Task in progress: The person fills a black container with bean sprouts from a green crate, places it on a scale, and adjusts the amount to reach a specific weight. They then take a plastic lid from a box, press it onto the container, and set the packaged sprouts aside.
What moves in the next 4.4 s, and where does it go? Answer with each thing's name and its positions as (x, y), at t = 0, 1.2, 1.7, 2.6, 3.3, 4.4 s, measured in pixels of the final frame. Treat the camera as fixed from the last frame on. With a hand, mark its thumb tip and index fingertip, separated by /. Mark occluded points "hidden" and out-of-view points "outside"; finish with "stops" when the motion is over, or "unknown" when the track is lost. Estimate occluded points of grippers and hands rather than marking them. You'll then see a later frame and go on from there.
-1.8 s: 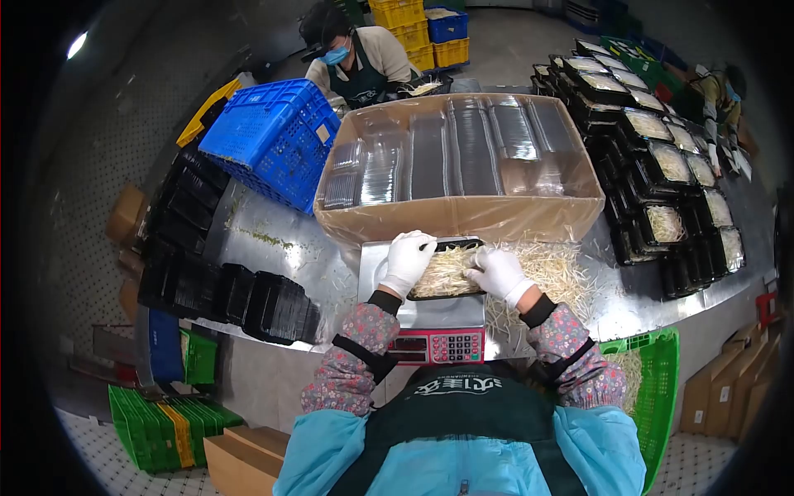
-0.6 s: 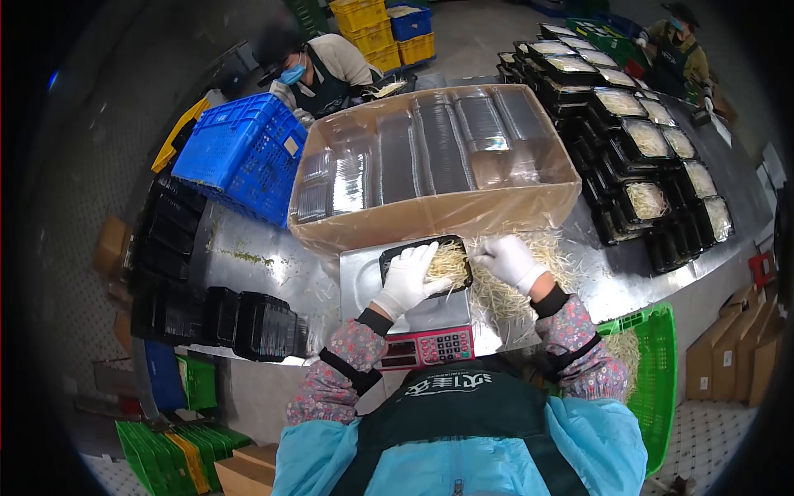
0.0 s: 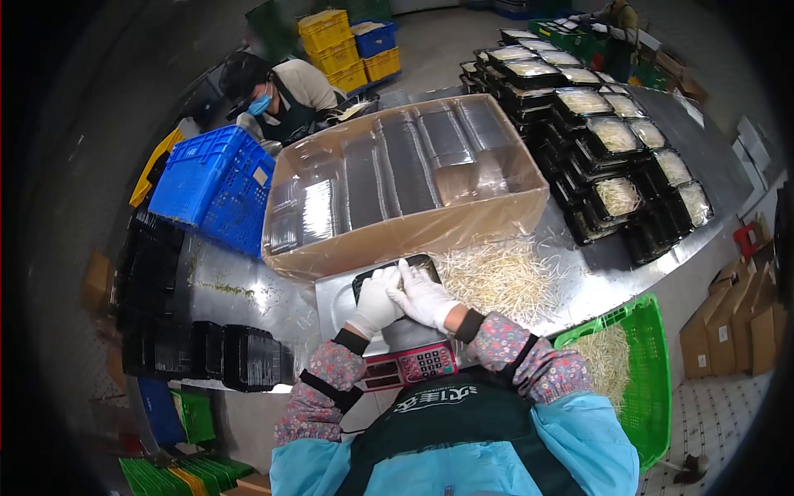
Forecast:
black container of bean sprouts: (397, 283) (393, 293) (393, 293) (398, 293) (394, 293) (425, 295)
clear plastic lid: hidden hidden (514, 138) (396, 290) (392, 292) (426, 294)
left hand: (412, 298)/(403, 274) (331, 315)/(322, 299) (288, 314)/(289, 296) (361, 281)/(363, 277) (370, 324)/(362, 325) (387, 314)/(400, 321)
right hand: (389, 292)/(407, 260) (503, 189)/(504, 189) (524, 148)/(509, 124) (415, 259)/(422, 263) (435, 299)/(442, 295) (437, 273)/(437, 275)

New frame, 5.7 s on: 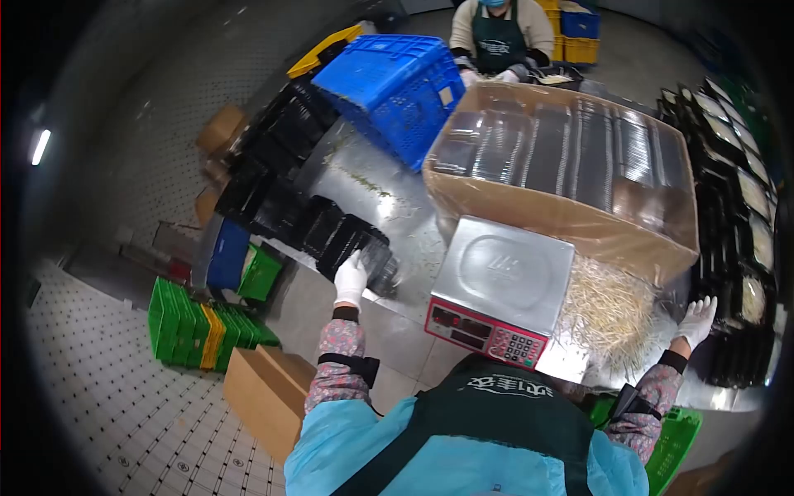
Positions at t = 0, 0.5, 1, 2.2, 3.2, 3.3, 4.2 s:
black plastic container: (372, 263) (418, 164) (634, 288) stops
green crate of bean sprouts: (639, 440) (639, 440) (629, 467) (611, 463) (614, 466) stops
left hand: (360, 260)/(357, 253) (434, 192)/(429, 190) (622, 317)/(651, 301) (631, 420)/(634, 422) stops
right hand: (715, 305)/(715, 295) (699, 309)/(700, 298) outside (601, 480)/(601, 480) (635, 472)/(636, 470) (632, 467)/(634, 461) (553, 472)/(574, 462)

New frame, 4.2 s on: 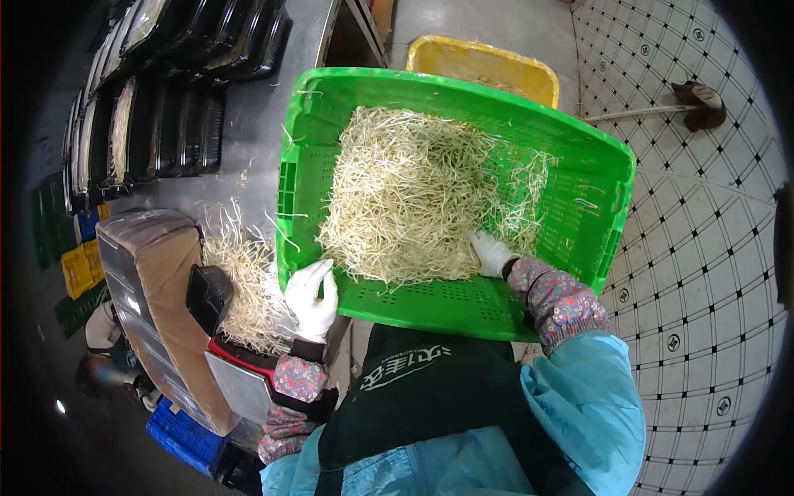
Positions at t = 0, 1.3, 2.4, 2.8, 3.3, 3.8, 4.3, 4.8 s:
handful of bean sprouts: hidden (423, 171) (386, 212) (384, 218) (388, 200) (435, 163) (409, 200) (464, 164)
left hand: (328, 274)/(330, 262) (321, 252)/(285, 217) (384, 199)/(369, 174) (364, 235)/(365, 182) (364, 230)/(365, 168) (356, 272)/(375, 236) (387, 221)/(404, 151) (370, 229)/(378, 217)
right hand: (481, 266)/(469, 231) (457, 215)/(455, 163) (391, 223)/(404, 175) (407, 238)/(400, 178) (410, 223)/(410, 163) (445, 185)/(454, 145) (427, 229)/(430, 160) (481, 174)/(483, 155)

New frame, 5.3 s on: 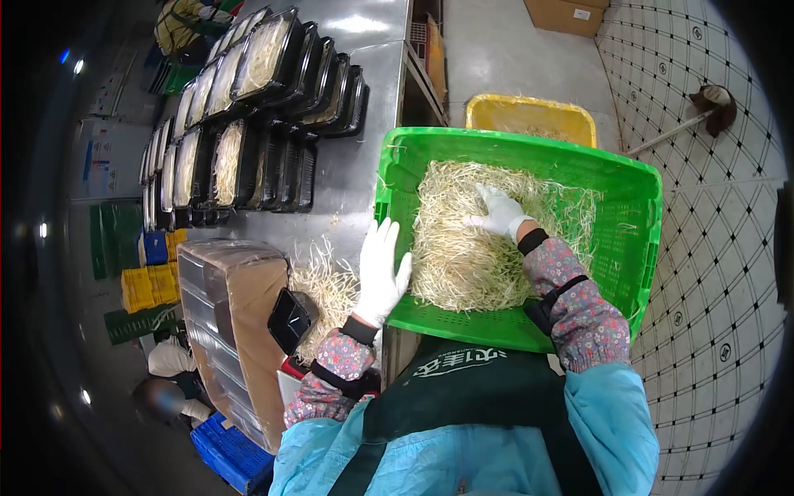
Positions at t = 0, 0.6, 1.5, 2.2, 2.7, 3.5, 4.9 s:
black plastic container: (292, 320) (292, 320) (296, 320) (289, 390) (294, 431) (289, 423) (283, 432)
handful of bean sprouts: (469, 217) (444, 243) (481, 242) (293, 377) (289, 425) (288, 417) (284, 433)
left hand: (406, 255)/(399, 227) (346, 304)/(342, 288) (302, 347)/(300, 347) (295, 399)/(267, 392) (290, 437)/(272, 437) (292, 425)/(278, 421) (295, 437)/(266, 443)
right hand: (463, 224)/(479, 184) (454, 271)/(458, 211) (492, 269)/(484, 214) (307, 378)/(287, 372) (304, 426)/(288, 425) (277, 398)/(277, 394) (268, 416)/(265, 414)

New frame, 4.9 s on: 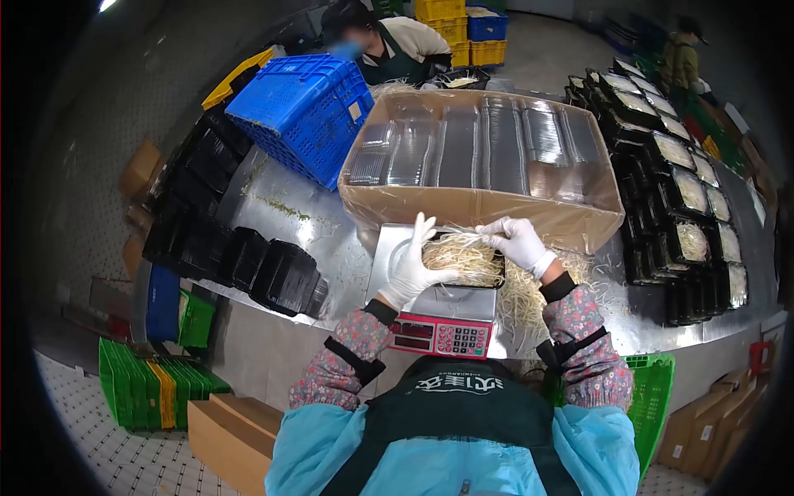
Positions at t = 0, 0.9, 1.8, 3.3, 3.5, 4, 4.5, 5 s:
left hand: (455, 275)/(421, 214) (436, 290)/(424, 228) (446, 286)/(436, 227) (465, 268)/(461, 244) stops
right hand: (485, 239)/(481, 231) (533, 279)/(548, 229) (568, 270)/(574, 264) (560, 200)/(567, 200) (558, 201)/(568, 200) (558, 212)/(563, 197) (564, 214)/(575, 205) (576, 199)/(576, 200)

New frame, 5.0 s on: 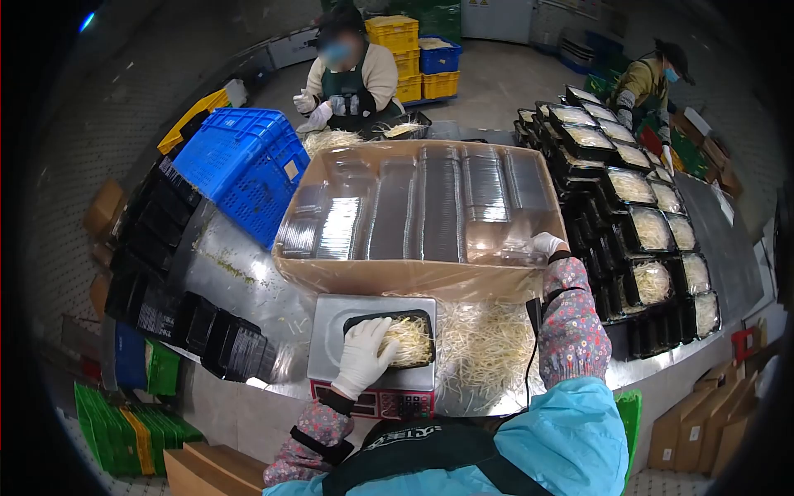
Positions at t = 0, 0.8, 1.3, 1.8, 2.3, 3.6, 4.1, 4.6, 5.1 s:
stack of clear plastic lids: (525, 181) (525, 181) (531, 188) (522, 235) (528, 240) stops
left hand: (396, 346)/(388, 322) (506, 260)/(504, 228) (486, 231)/(502, 209) (484, 251)/(489, 213) (473, 265)/(476, 229) (368, 344)/(368, 329) (342, 343)/(342, 329) (347, 340)/(348, 327) (343, 348)/(344, 335)
right hand: (522, 251)/(523, 251) (509, 245)/(503, 245) (531, 223)/(530, 185) (531, 254)/(534, 234) (541, 226)/(542, 195) (513, 228)/(524, 201) (535, 208)/(532, 160) (531, 214)/(528, 209) (531, 187)/(535, 167)

